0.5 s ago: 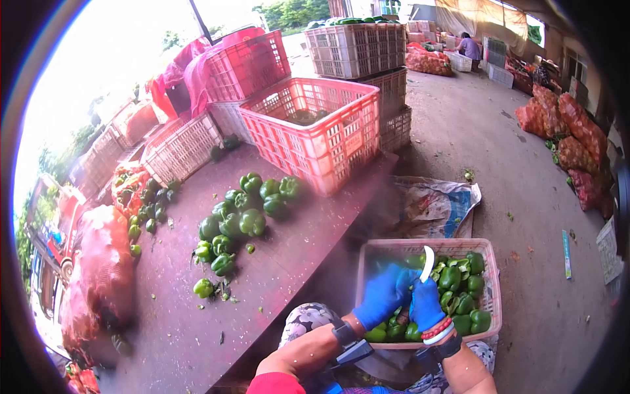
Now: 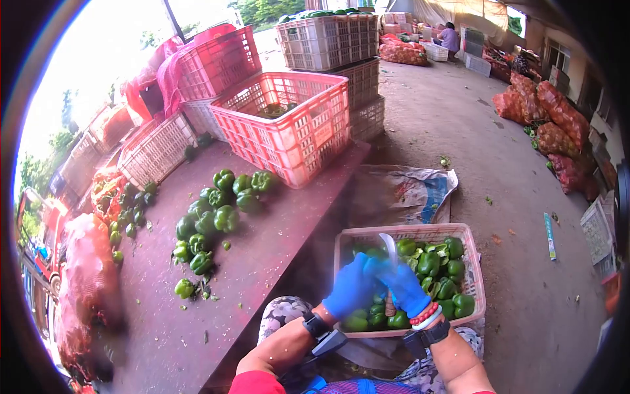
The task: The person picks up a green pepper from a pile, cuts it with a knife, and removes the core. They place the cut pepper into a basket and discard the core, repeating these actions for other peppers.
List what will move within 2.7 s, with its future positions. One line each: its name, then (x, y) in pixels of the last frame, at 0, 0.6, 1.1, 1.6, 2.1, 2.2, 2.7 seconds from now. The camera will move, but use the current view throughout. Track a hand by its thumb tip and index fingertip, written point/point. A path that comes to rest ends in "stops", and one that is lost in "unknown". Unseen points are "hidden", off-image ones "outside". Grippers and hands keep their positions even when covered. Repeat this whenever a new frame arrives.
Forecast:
curved paring knife: (391, 256) (375, 276) (396, 261) (343, 261) (380, 267) (384, 266) (425, 256)
light green pepper: (184, 288) (184, 288) (189, 286) (285, 271) (375, 274) (381, 275) (405, 263)
dark green pepper: (377, 259) (360, 282) (355, 280) hidden hidden hidden hidden
left hand: (374, 265)/(371, 263) (279, 254)/(295, 262) (188, 293)/(181, 274) (285, 283)/(287, 266) (373, 279)/(378, 269) (377, 279)/(381, 270) (383, 270)/(384, 255)
right hand: (378, 269)/(375, 268) (371, 280)/(375, 275) (393, 247)/(384, 245) (335, 291)/(337, 257) (374, 285)/(373, 256) (376, 283)/(377, 258) (412, 264)/(407, 254)

